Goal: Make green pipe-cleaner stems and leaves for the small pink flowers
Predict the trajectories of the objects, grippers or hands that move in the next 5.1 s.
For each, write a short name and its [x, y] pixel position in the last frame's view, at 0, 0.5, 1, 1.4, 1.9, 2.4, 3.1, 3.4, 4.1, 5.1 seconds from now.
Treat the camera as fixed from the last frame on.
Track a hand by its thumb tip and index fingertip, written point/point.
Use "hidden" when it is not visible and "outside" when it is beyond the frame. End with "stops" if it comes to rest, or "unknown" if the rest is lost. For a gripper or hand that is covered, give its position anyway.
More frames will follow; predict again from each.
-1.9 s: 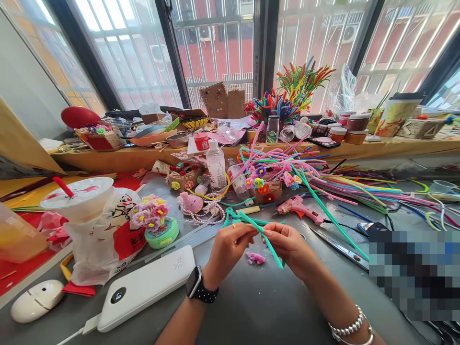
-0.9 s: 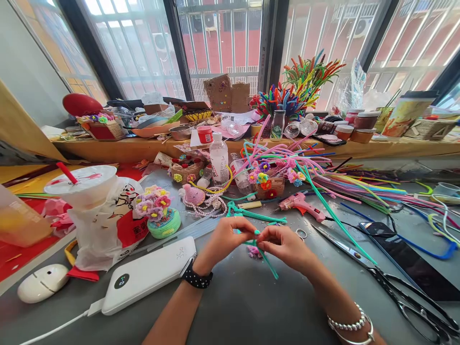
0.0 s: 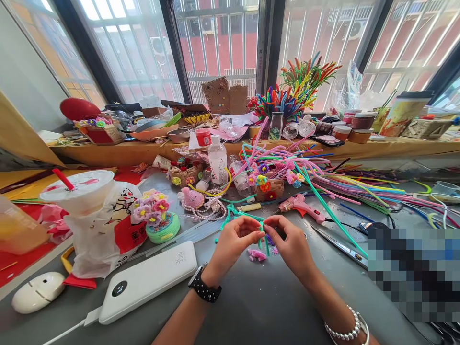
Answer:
left hand: [265, 234]/[260, 229] [265, 233]/[250, 231] [265, 236]/[251, 231] [262, 233]/[253, 231] [263, 231]/[262, 220] [262, 230]/[265, 222] [262, 230]/[266, 227] [262, 228]/[265, 221] [261, 226]/[263, 222] [262, 227]/[262, 226]

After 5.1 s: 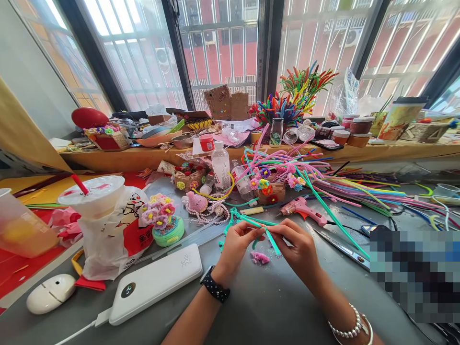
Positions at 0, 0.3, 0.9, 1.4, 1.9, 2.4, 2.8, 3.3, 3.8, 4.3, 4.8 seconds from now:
twisted green pipe-cleaner stem: [266, 230] [265, 230] [267, 231] [269, 232] [272, 238] [270, 240] [270, 238] [267, 235] [265, 230] stops
left hand: [266, 230]/[265, 229] [265, 231]/[266, 229] [265, 232]/[267, 233] [263, 236]/[271, 236] [263, 240]/[274, 241] [268, 242]/[277, 240] [270, 240]/[276, 236] [267, 236]/[272, 232] [264, 228]/[263, 228] [263, 227]/[261, 230] [263, 227]/[260, 232]
right hand: [273, 234]/[264, 233] [270, 235]/[265, 235] [272, 230]/[272, 242] [270, 229]/[276, 244] [271, 231]/[274, 246] [271, 238]/[278, 258] [270, 235]/[282, 258] [268, 231]/[272, 254] [272, 230]/[267, 231] [274, 231]/[265, 225] [272, 234]/[264, 229]

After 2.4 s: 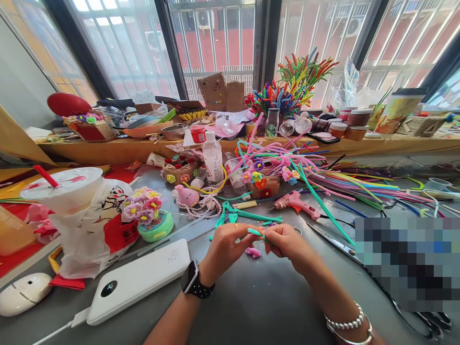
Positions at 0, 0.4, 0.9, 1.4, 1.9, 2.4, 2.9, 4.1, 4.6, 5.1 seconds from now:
twisted green pipe-cleaner stem: [260, 235] [261, 233] [258, 230] [256, 225] [255, 224] [255, 227] [253, 229] [252, 226] [255, 225] [258, 224]
left hand: [259, 238]/[267, 235] [260, 235]/[266, 231] [257, 231]/[263, 227] [254, 223]/[253, 223] [254, 222]/[251, 224] [253, 222]/[250, 227] [254, 223]/[249, 228] [253, 222]/[250, 227] [254, 222]/[252, 229] [258, 229]/[260, 228]
right hand: [261, 233]/[268, 253] [261, 230]/[273, 253] [259, 226]/[263, 249] [262, 224]/[258, 226] [265, 226]/[255, 219] [263, 229]/[255, 224] [261, 230]/[254, 224] [259, 232]/[251, 222] [262, 229]/[252, 223] [261, 224]/[258, 227]

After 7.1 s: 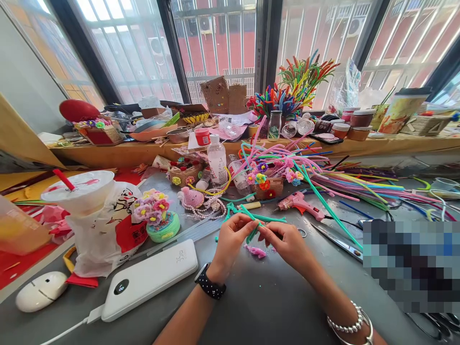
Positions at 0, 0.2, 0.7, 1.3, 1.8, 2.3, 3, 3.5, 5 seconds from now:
twisted green pipe-cleaner stem: [258, 226] [257, 224] [260, 227] [262, 224] [265, 226] [266, 225] [263, 234] [262, 233] [260, 257]
left hand: [258, 222]/[254, 226] [257, 222]/[253, 225] [262, 225]/[252, 215] [264, 230]/[256, 220] [265, 233]/[259, 222] [264, 236]/[253, 229] [256, 229]/[249, 224] [257, 231]/[251, 227] [255, 234]/[258, 237]
right hand: [260, 227]/[259, 243] [262, 226]/[259, 237] [264, 229]/[258, 231] [266, 223]/[263, 225] [269, 221]/[267, 225] [268, 223]/[267, 232] [263, 232]/[268, 241] [262, 231]/[265, 239] [260, 257]/[264, 264]

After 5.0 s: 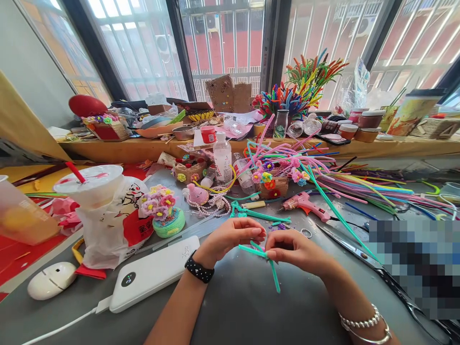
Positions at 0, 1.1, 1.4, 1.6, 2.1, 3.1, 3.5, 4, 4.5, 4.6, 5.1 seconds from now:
twisted green pipe-cleaner stem: [266, 255] [267, 252] [264, 259] [264, 247] [268, 228] [266, 224] [267, 223] [271, 219] [274, 218] [273, 219] [275, 226]
left hand: [262, 232]/[264, 236] [261, 234]/[256, 239] [265, 246]/[261, 249] [265, 239]/[262, 244] [266, 234]/[263, 239] [261, 225]/[263, 228] [263, 231]/[265, 234] [271, 225]/[275, 230] [270, 225]/[272, 229] [269, 224]/[271, 229] [269, 228]/[268, 236]
right hand: [267, 255]/[270, 262] [268, 254]/[272, 261] [266, 263]/[269, 269] [264, 249]/[270, 258] [270, 224]/[273, 234] [271, 225]/[266, 228] [271, 224]/[268, 229] [275, 219]/[273, 223] [277, 217]/[275, 222] [276, 217]/[274, 222] [274, 221]/[281, 236]

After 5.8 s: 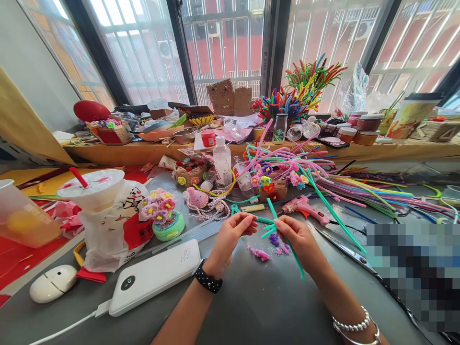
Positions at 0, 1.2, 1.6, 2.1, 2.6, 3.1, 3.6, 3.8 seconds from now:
twisted green pipe-cleaner stem: [277, 226] [263, 227] stops
left hand: [254, 218]/[258, 221] [263, 230]/[262, 225] [263, 229]/[261, 225] [263, 229]/[262, 225] [262, 232]/[262, 227] [263, 232]/[264, 228] [264, 233]/[266, 226] [264, 231]/[264, 224]
right hand: [276, 222]/[283, 236] [270, 228]/[265, 229] [270, 230]/[265, 227] [271, 231]/[263, 228] [270, 233]/[264, 231] stops

